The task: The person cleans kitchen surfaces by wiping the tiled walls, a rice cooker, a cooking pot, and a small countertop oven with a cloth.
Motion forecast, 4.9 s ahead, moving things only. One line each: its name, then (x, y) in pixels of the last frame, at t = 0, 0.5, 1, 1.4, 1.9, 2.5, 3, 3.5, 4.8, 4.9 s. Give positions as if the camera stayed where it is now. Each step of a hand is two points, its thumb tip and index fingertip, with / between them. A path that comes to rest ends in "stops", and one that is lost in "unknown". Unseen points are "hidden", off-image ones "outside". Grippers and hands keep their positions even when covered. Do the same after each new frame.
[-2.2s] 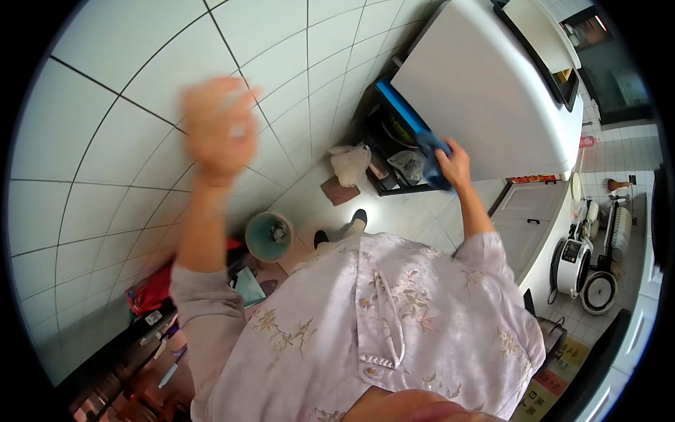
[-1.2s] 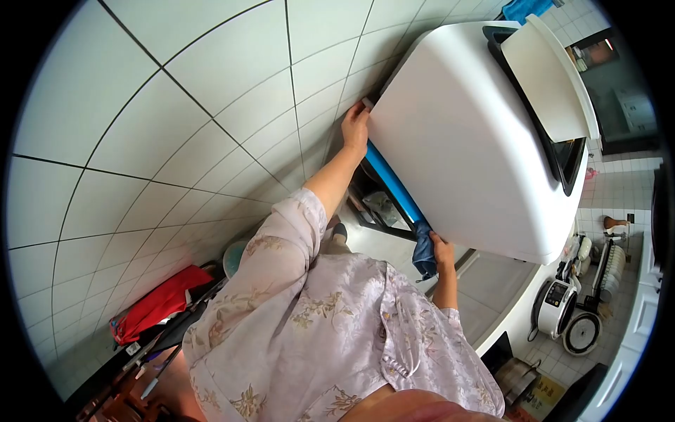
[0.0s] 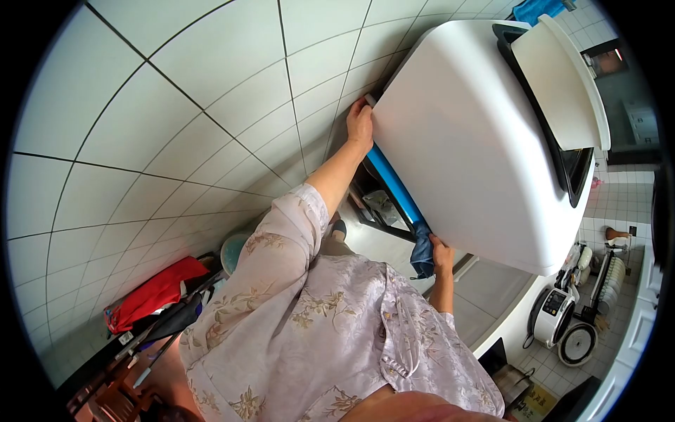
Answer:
blue cleaning cloth: (423, 253) (423, 253) (423, 253) (423, 253) (423, 252) (435, 223) (371, 112) (321, 116) outside outside
left hand: (369, 106)/(370, 96) (369, 107)/(369, 96) (370, 106)/(368, 95) (370, 107)/(368, 96) (368, 107)/(369, 98) (320, 144)/(323, 124) (62, 238)/(45, 236) (73, 217)/(58, 207) (59, 230)/(41, 222) (59, 231)/(41, 224)
right hand: (430, 236)/(436, 230) (431, 236)/(436, 231) (431, 236)/(436, 231) (432, 236)/(436, 229) (432, 236)/(436, 231) (448, 218)/(461, 203) (390, 124)/(389, 100) (332, 101)/(353, 100) outside outside

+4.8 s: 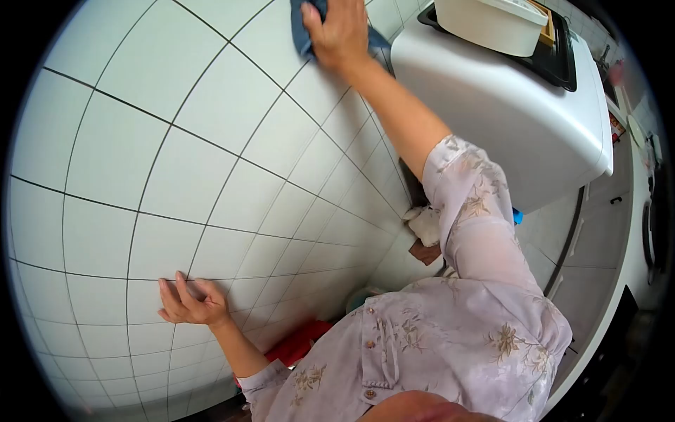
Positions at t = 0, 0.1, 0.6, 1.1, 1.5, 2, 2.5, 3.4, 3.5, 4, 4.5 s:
blue cleaning cloth: (311, 30) (323, 23) (204, 45) (302, 183) (243, 204) (336, 190) (334, 194) (99, 173) (76, 118) (275, 2) hidden
left hand: (192, 280)/(175, 273) (192, 281)/(175, 274) (193, 279)/(176, 272) (196, 280)/(179, 276) (163, 305)/(142, 304) (164, 305)/(143, 306) (163, 307)/(145, 308) (165, 320)/(147, 322) (168, 322)/(149, 323) (168, 318)/(152, 315) (166, 319)/(151, 316)
right hand: (309, 13)/outside (321, 8)/outside (179, 16)/outside (282, 192)/(289, 158) (223, 194)/(219, 149) (323, 211)/(334, 174) (322, 210)/(344, 172) (110, 221)/(68, 204) (84, 156)/(43, 132) outside unknown

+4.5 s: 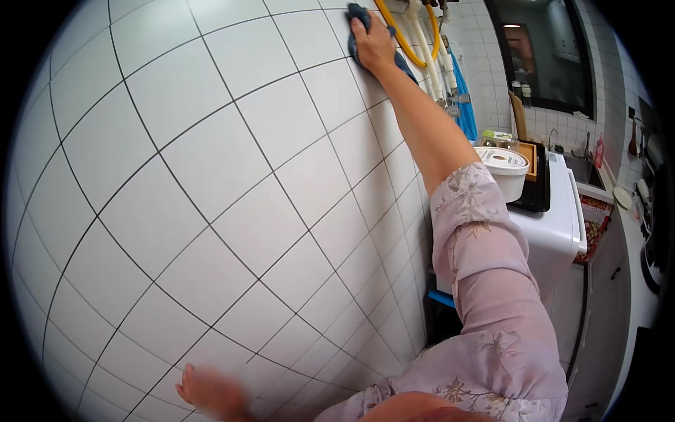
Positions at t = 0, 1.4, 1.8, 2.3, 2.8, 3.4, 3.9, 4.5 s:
blue cleaning cloth: (367, 34) (306, 1) (344, 18) (144, 87) (240, 63) (193, 135) (155, 248) (277, 242)
left hand: (214, 378)/(202, 368) (214, 371)/(197, 367) (215, 374)/(199, 368) (193, 378)/(174, 367) (155, 388)/(135, 380) (139, 409)/(113, 396) (138, 409)/(115, 401) (134, 415)/(114, 408)
right hand: (353, 23)/(366, 11) outside (310, 9)/outside (91, 162)/(72, 119) (155, 14)/outside (126, 179)/(113, 119) (104, 267)/(92, 220) (250, 261)/(252, 223)

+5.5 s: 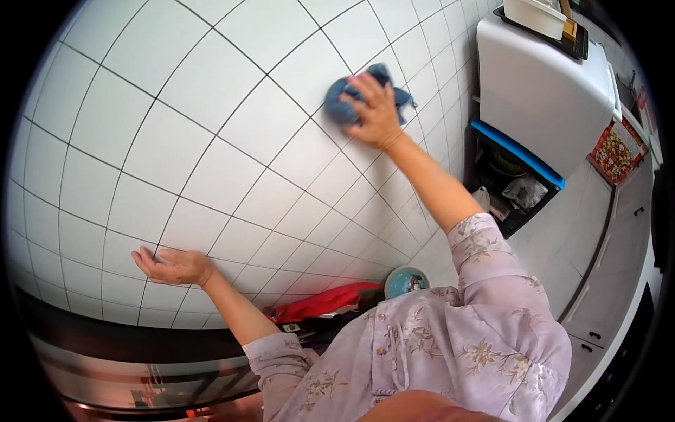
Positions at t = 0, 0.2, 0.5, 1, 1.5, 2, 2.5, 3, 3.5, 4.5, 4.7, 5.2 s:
blue cleaning cloth: (361, 97) (423, 70) (423, 89) (365, 177) (464, 78) (456, 91) (333, 220) (407, 108) (323, 170) (256, 177) (192, 207) (91, 268)
left hand: (159, 251)/(143, 248) (160, 248)/(142, 244) (161, 245)/(143, 243) (161, 246)/(146, 244) (158, 245)/(144, 247) (160, 241)/(143, 245) (236, 339)/(208, 344) (199, 352)/(171, 354) (182, 327)/(161, 325) (214, 393)/(202, 392) (220, 399)/(211, 401) (230, 400)/(221, 397)
right hand: (344, 126)/(336, 99) (406, 75)/(428, 66) (408, 82)/(425, 87) (347, 195)/(356, 168) (454, 76)/(466, 81) (444, 89)/(455, 94) (313, 241)/(320, 221) (390, 114)/(417, 106) (303, 196)/(301, 179) (250, 202)/(238, 185) (187, 233)/(168, 222) (92, 302)/(84, 301)

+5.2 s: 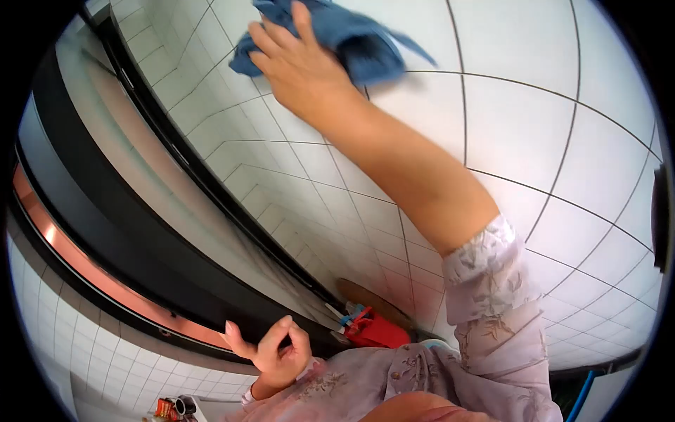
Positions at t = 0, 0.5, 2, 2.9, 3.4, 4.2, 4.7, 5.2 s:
blue cleaning cloth: (329, 40) (267, 42) hidden (358, 220) (313, 213) (338, 232) (276, 171) (244, 144)
right hand: (278, 64)/(268, 51) (228, 71)/(223, 55) unknown

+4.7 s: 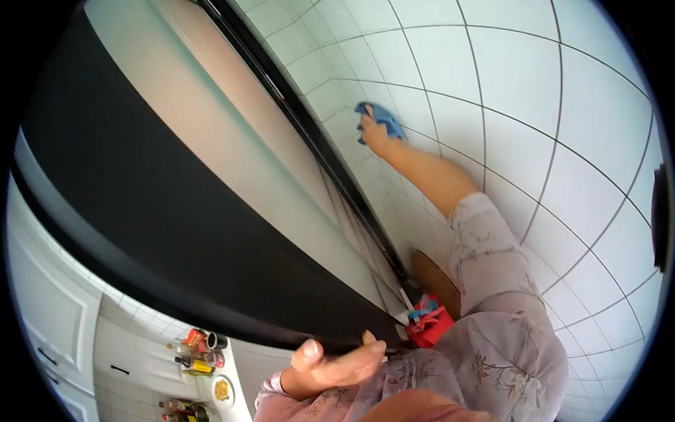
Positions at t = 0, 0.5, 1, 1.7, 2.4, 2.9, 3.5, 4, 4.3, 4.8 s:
blue cleaning cloth: (380, 121) (348, 84) (392, 72) hidden (526, 194) (574, 296) (443, 229) (443, 240) (443, 222) hidden
left hand: (371, 351)/(365, 336) (357, 368)/(349, 346) (342, 364)/(315, 348) (287, 357)/(260, 356) (282, 336)/(273, 356) (288, 341)/(275, 358) (301, 354)/(292, 346) (280, 381)/(274, 370) (279, 392)/(273, 384) (275, 394)/(269, 389)
right hand: (362, 129)/(363, 123) (335, 89)/(337, 83) outside (499, 10)/outside (503, 213)/(492, 195) (556, 296)/(554, 294) (434, 229)/(429, 222) (431, 233)/(426, 226) (444, 228)/(438, 220) unknown

